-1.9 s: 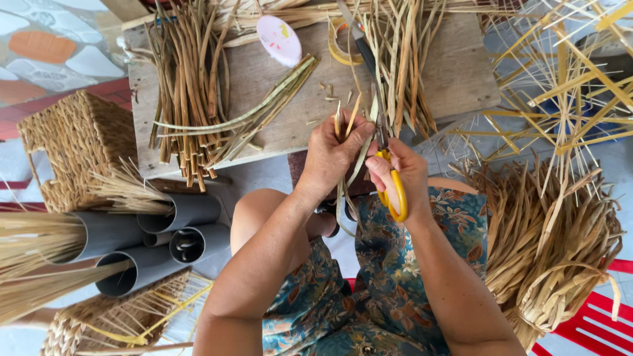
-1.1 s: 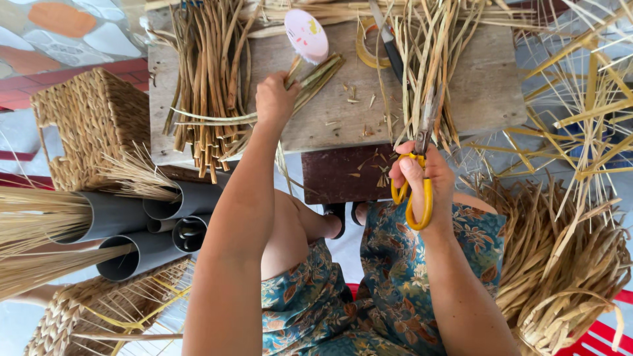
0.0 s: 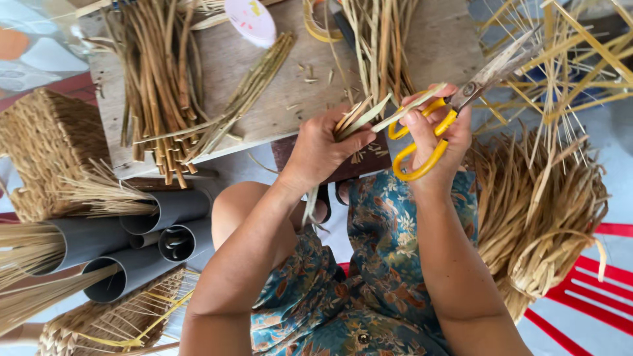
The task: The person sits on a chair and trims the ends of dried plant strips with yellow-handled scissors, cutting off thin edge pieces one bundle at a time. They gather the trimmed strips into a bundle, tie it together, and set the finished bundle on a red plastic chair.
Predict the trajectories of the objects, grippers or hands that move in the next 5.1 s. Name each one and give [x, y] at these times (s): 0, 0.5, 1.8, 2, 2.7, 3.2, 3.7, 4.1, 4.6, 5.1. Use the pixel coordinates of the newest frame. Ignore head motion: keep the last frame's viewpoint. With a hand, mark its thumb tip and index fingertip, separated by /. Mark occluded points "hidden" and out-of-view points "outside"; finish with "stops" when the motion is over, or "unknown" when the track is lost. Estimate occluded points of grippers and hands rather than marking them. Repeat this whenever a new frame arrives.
yellow-handled scissors: [457, 102] [450, 105] [375, 132] [375, 133] [385, 127] [372, 137] [371, 136] [379, 129] [375, 124] [385, 119]
small bundle of dried plant strips: [328, 148] [342, 150] [341, 142] [341, 143] [333, 142] [333, 141] [335, 142] [304, 131] [254, 108] [247, 98]
left hand: [373, 136]/[366, 123] [381, 139]/[382, 128] [363, 107]/[359, 108] [362, 107]/[360, 108] [350, 108]/[358, 100] [353, 106]/[354, 102] [356, 107]/[355, 104] [320, 96]/[320, 89] [270, 74]/[256, 70] [259, 61]/[249, 58]
right hand: [409, 115]/[440, 90] [409, 118]/[429, 98] [356, 149]/[363, 123] [357, 148]/[362, 131] [361, 146]/[368, 122] [353, 147]/[353, 128] [358, 146]/[355, 134] [366, 141]/[362, 136] [368, 135]/[357, 128] [375, 127]/[366, 121]

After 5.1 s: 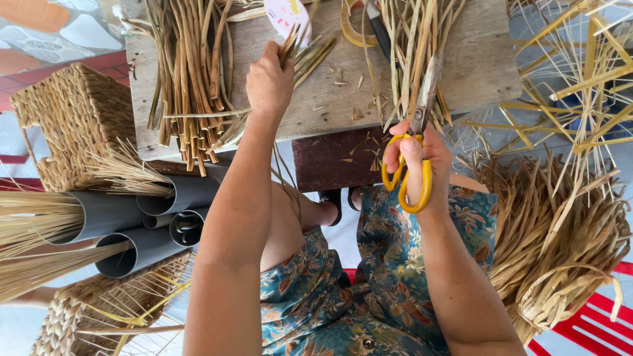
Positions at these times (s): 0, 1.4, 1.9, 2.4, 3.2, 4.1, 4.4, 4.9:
yellow-handled scissors: [415, 133] [399, 144] [396, 146] [398, 149] [408, 138] [396, 150] [396, 150] [404, 143]
small bundle of dried plant strips: [275, 94] [353, 142] [359, 144] [360, 143] [356, 144] [345, 147] [346, 148] [317, 135]
left hand: [291, 59]/[282, 55] [379, 117]/[377, 112] [386, 120]/[381, 116] [389, 120]/[384, 119] [388, 119]/[386, 116] [379, 123]/[379, 118] [379, 122]/[376, 120] [337, 97]/[336, 102]
right hand: [405, 139]/[395, 132] [373, 157]/[387, 129] [379, 155]/[380, 138] [382, 157]/[385, 137] [378, 151]/[393, 134] [377, 161]/[380, 145] [380, 160]/[380, 149] [389, 151]/[386, 148]

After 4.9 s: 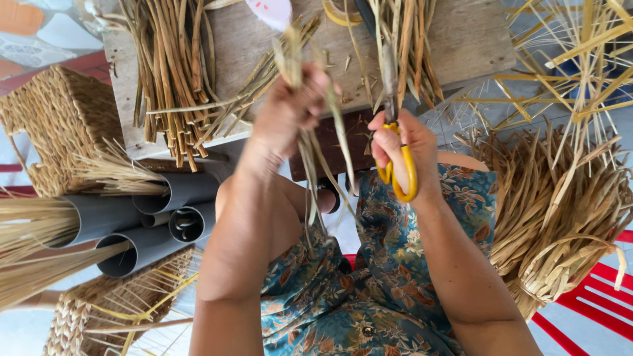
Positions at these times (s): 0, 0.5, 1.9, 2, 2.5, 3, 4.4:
yellow-handled scissors: [392, 123] [396, 109] [444, 100] [434, 101] [486, 90] [382, 121] [388, 111]
small bundle of dried plant strips: [302, 121] [275, 89] [332, 132] [342, 136] [335, 135] [335, 128] [267, 81]
left hand: [319, 79]/[319, 85] [295, 57]/[282, 50] [372, 119]/[374, 110] [387, 126]/[387, 116] [373, 117]/[375, 112] [365, 101]/[364, 97] [280, 65]/[265, 51]
right hand: [377, 132]/[374, 129] [385, 116]/[375, 116] [402, 111]/[424, 87] [395, 117]/[416, 92] [445, 97]/[468, 75] [360, 134]/[367, 114] [373, 119]/[368, 115]

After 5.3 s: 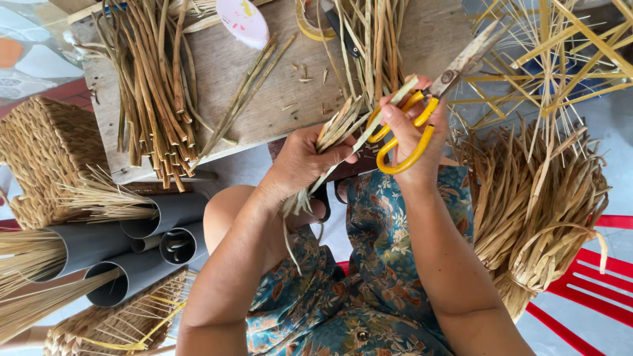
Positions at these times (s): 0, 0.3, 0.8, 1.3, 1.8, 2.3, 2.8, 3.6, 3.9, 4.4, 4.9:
yellow-handled scissors: [435, 94] [412, 102] [432, 91] [358, 128] [358, 129] [358, 129] [372, 120] [357, 135] [355, 136] [355, 138] [370, 128]
small bundle of dried plant strips: [318, 158] [326, 154] [328, 154] [316, 139] [321, 135] [319, 135] [319, 137] [310, 139] [310, 139] [312, 139] [249, 112]
left hand: [350, 149]/[353, 142] [362, 138]/[363, 134] [363, 142]/[363, 136] [333, 106]/[331, 100] [345, 110]/[341, 106] [343, 113]/[339, 109] [344, 115]/[341, 111] [334, 114]/[335, 110] [337, 115]/[336, 112] [339, 116]/[339, 114] [242, 69]/[250, 73]
right hand: [388, 109]/[414, 83] [372, 120]/[395, 93] [397, 104]/[413, 84] [338, 147]/[343, 130] [341, 143]/[343, 128] [340, 142]/[343, 126] [346, 142]/[355, 122] [340, 151]/[341, 131] [339, 149]/[340, 132] [343, 148]/[340, 138] [362, 135]/[352, 128]

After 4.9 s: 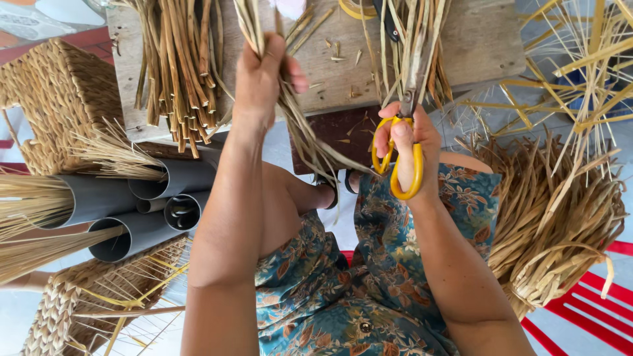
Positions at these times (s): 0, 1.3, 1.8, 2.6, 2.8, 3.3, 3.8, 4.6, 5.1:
yellow-handled scissors: [405, 117] [432, 93] [452, 93] [486, 92] [470, 96] [408, 116] [391, 121] [411, 110] [438, 102]
small bundle of dried plant strips: [277, 84] [308, 78] [351, 120] [357, 142] [362, 140] [351, 115] [350, 115] [302, 85] [346, 120]
left hand: [278, 36]/[284, 42] [336, 68]/[337, 60] [387, 123]/[387, 109] [398, 148]/[398, 137] [408, 139]/[410, 129] [383, 94]/[380, 89] [381, 90]/[376, 89] [329, 53]/[329, 59] [383, 111]/[375, 102]
right hand: [396, 124]/[385, 115] [398, 104]/[415, 84] [407, 107]/[431, 84] [431, 105]/[460, 84] [423, 107]/[447, 87] [384, 133]/[393, 104] [368, 133]/[374, 117] [392, 117]/[390, 106] [395, 114]/[421, 87]

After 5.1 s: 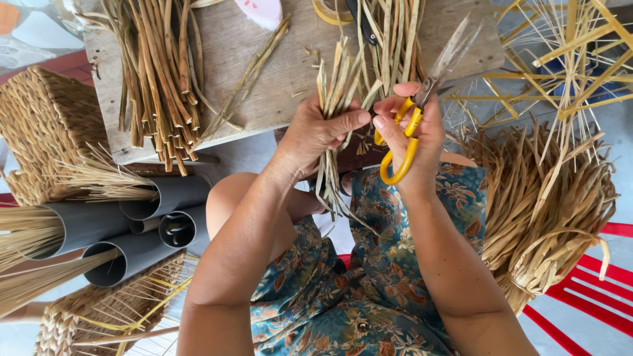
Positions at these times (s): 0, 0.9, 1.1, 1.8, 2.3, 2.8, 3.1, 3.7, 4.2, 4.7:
yellow-handled scissors: [418, 104] [458, 95] [425, 105] [380, 125] [381, 120] [396, 107] [393, 103] [459, 88] [450, 94] [382, 120]
small bundle of dried plant strips: [329, 129] [349, 134] [337, 118] [338, 122] [339, 122] [237, 84] [251, 87] [323, 124] [340, 138] [329, 124]
left hand: [365, 117]/[357, 108] [382, 132]/[381, 128] [363, 106]/[365, 101] [361, 100]/[362, 97] [360, 100]/[363, 98] [255, 47]/[246, 53] [261, 66]/[244, 54] [357, 130]/[354, 119] [380, 137]/[378, 133] [359, 103]/[355, 96]
right hand: [377, 119]/[400, 90] [412, 109]/[438, 85] [402, 116]/[406, 93] [369, 138]/[360, 109] [369, 131]/[364, 131] [393, 116]/[375, 113] [388, 111]/[373, 110] [410, 103]/[438, 77] [402, 110]/[427, 88] [361, 141]/[366, 111]

